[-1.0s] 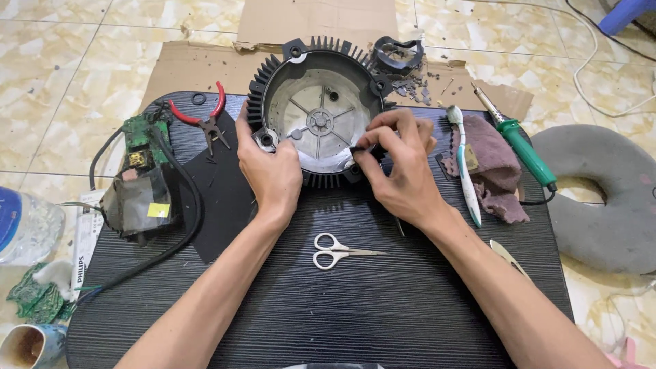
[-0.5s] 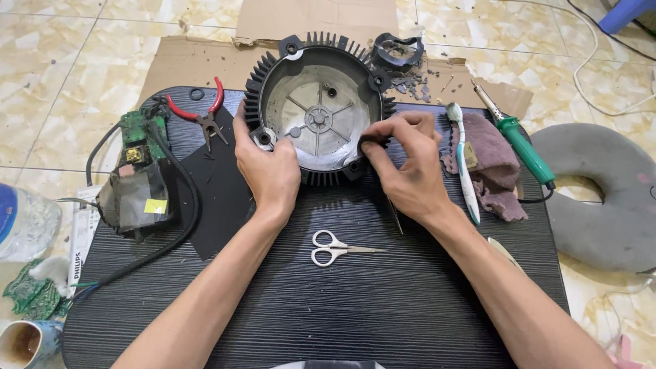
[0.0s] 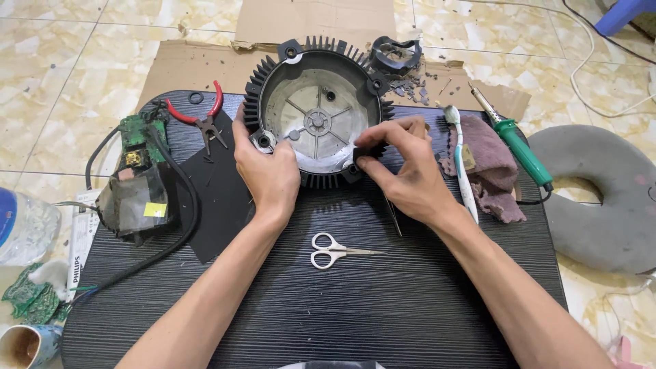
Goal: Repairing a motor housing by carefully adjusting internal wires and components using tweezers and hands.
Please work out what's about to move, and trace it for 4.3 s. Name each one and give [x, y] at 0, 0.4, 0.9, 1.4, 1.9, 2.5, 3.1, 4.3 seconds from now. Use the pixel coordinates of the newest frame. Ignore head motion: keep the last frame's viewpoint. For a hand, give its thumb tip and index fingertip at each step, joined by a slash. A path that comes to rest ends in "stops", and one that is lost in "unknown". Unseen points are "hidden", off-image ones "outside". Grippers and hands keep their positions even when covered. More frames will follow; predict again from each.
small black sandpaper piece: [362, 153] [362, 152] [355, 148] [357, 148] [352, 156] [342, 157] [345, 157] [348, 159]
right hand: [360, 161]/[358, 145] [360, 160]/[357, 145] [356, 155]/[354, 139] [366, 148]/[356, 144] [359, 156]/[352, 154] [345, 156]/[350, 154] [346, 151]/[352, 150] [349, 159]/[353, 157]

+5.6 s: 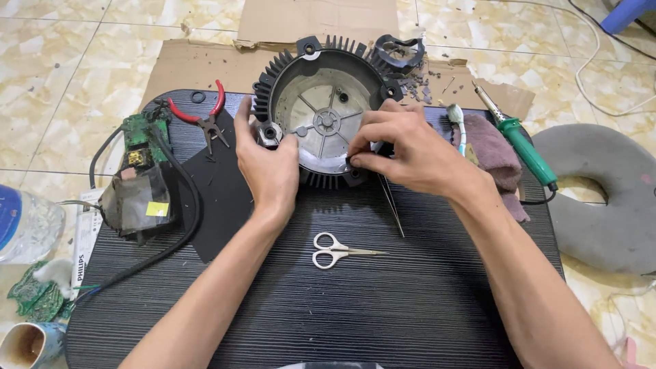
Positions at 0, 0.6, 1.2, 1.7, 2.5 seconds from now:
small black sandpaper piece: [350, 161] [348, 159] [339, 169] [335, 174] [344, 163]
right hand: [350, 163]/[361, 162] [351, 162]/[358, 159] [341, 169]/[347, 166] [337, 175]/[345, 171] [347, 167]/[360, 163]

